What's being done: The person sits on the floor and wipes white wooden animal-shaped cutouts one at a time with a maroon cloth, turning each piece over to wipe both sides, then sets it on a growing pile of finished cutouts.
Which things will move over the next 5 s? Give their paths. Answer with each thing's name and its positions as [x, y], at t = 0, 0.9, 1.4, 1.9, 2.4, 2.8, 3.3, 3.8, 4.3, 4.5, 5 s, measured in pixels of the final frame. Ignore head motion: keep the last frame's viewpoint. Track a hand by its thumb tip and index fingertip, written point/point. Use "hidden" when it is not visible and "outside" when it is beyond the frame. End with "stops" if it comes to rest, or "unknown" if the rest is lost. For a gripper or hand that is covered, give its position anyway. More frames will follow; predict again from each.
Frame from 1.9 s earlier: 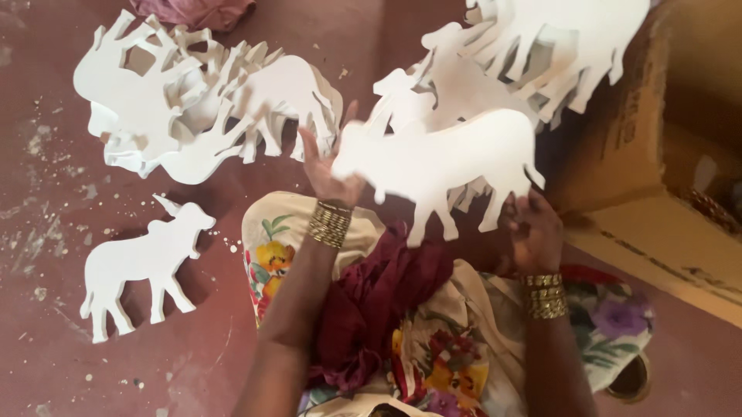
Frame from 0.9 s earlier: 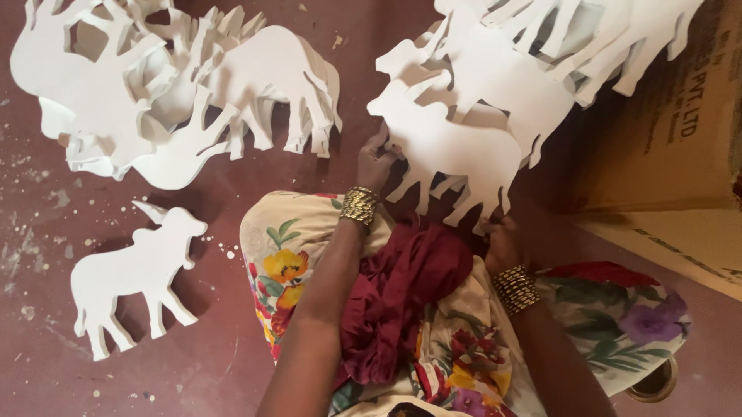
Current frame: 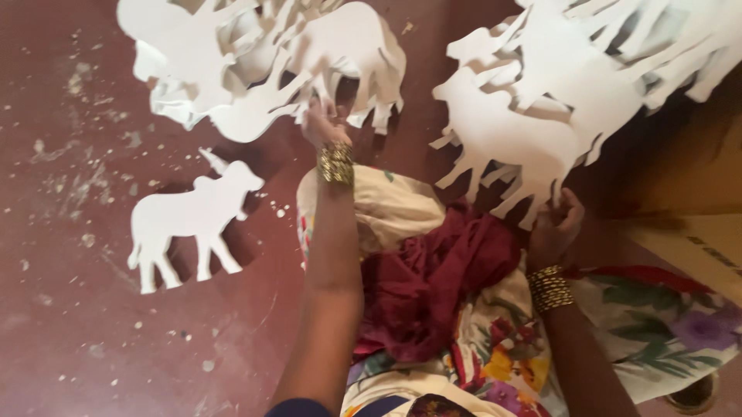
white wooden bull cutout: [180, 46] [175, 31] outside [358, 54] [395, 82] [457, 220] [456, 229] [485, 260] [497, 300] [485, 287] [559, 296]
maroon cloth: [431, 280] [431, 280] [431, 280] [407, 279] [463, 270] [630, 293] [483, 229] [586, 279] [481, 283] [479, 254] [516, 254]
left hand: [309, 93]/[311, 96] [191, 70]/[207, 84] [196, 62]/[172, 51] [294, 131]/[298, 114] [281, 138]/[273, 138] [335, 210]/[344, 189] [361, 211]/[361, 188] [354, 239]/[361, 215] [403, 275]/[412, 255] [408, 249]/[415, 225] [479, 275]/[492, 253]
right hand: [543, 202]/[565, 186] [539, 205]/[549, 191] [536, 201]/[542, 188] [480, 247]/[475, 226] [469, 321]/[469, 277] [661, 291]/[709, 265] [452, 230]/[453, 214] [633, 300]/[649, 262] [465, 298]/[487, 275] [458, 259]/[474, 235] [516, 283]/[545, 252]

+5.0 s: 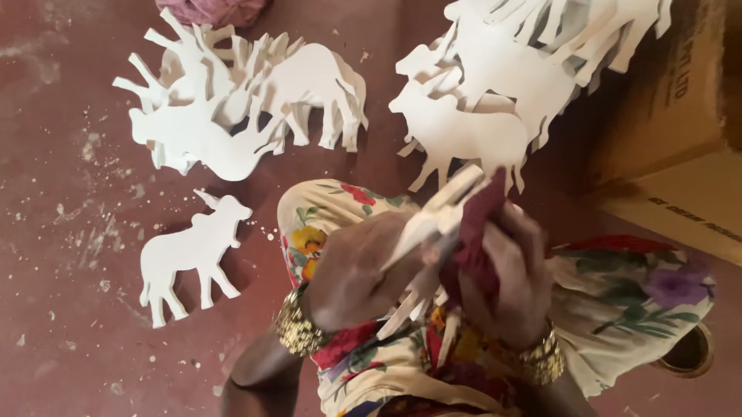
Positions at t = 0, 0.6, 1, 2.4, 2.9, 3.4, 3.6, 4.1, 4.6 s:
white wooden bull cutout: [427, 237] [400, 200] [381, 187] [381, 217] [386, 208] [394, 228] [404, 261] [396, 261] [390, 233]
maroon cloth: [478, 237] [455, 226] [495, 256] [420, 265] [429, 224] [449, 213] [432, 191] [437, 181] [451, 223]
left hand: [421, 253]/[428, 231] [360, 190]/[377, 194] [281, 178]/[310, 164] [365, 152]/[416, 115] [386, 136]/[420, 116] [370, 136]/[435, 132] [467, 225]/[460, 162] [407, 208]/[435, 210] [369, 146]/[422, 129]
right hand: [472, 262]/[490, 228] [419, 232]/[427, 208] [485, 225]/[478, 198] [360, 338]/[343, 334] [362, 236]/[364, 212] [460, 188]/[466, 161] [454, 229]/[448, 202] [451, 216]/[442, 181] [409, 246]/[410, 221]

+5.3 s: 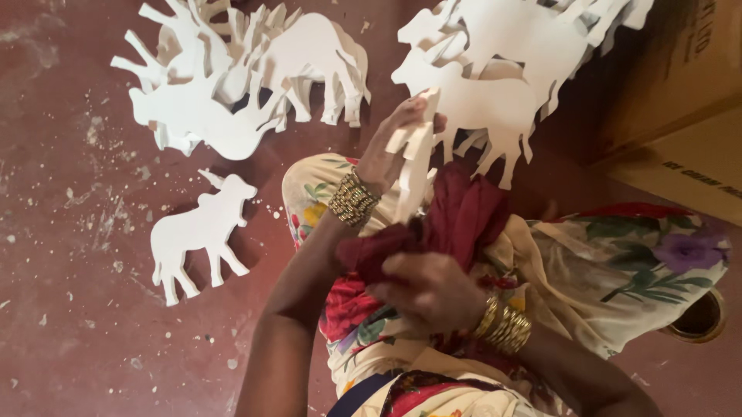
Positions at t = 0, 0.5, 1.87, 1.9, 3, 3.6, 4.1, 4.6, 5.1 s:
white wooden bull cutout: [414, 180] [379, 195] [385, 170] [395, 160] [497, 52] stops
white wooden bull cutout: [204, 117] [204, 117] [204, 117] [204, 117] [204, 117] [204, 117] [204, 117] [200, 112] [355, 17]
maroon cloth: [438, 229] [452, 213] [427, 239] stops
left hand: [407, 120]/[420, 100] [343, 107]/[395, 99] [261, 105]/[293, 78] [270, 102]/[302, 76] [424, 131]/[421, 121] [428, 125]/[418, 120] [267, 122]/[277, 124] [242, 117]/[248, 118] [342, 103]/[339, 90]
right hand: [386, 299]/[373, 291] [419, 237]/[407, 236] [464, 228]/[484, 200] [464, 226]/[474, 200] [531, 145]/[529, 136] [504, 154]/[538, 133] [496, 166]/[507, 144] [493, 166]/[497, 148] [419, 243]/[428, 197]

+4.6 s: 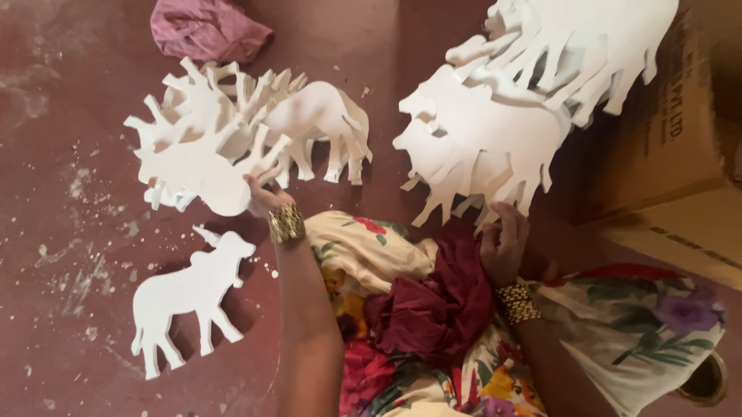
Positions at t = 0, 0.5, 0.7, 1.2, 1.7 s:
white wooden bull cutout: [203, 171] [376, 100] [416, 111] [497, 224] [489, 245]
maroon cloth: [438, 301] [433, 304] [448, 293] [594, 198] [558, 210]
left hand: [239, 171]/[244, 172] [347, 164]/[343, 151] [366, 170]/[367, 155] [425, 255]/[429, 226] [407, 286]/[416, 252]
right hand: [489, 223]/[492, 206] [426, 305]/[434, 258] [400, 341]/[405, 305] [563, 204]/[591, 170] [563, 191]/[589, 173]

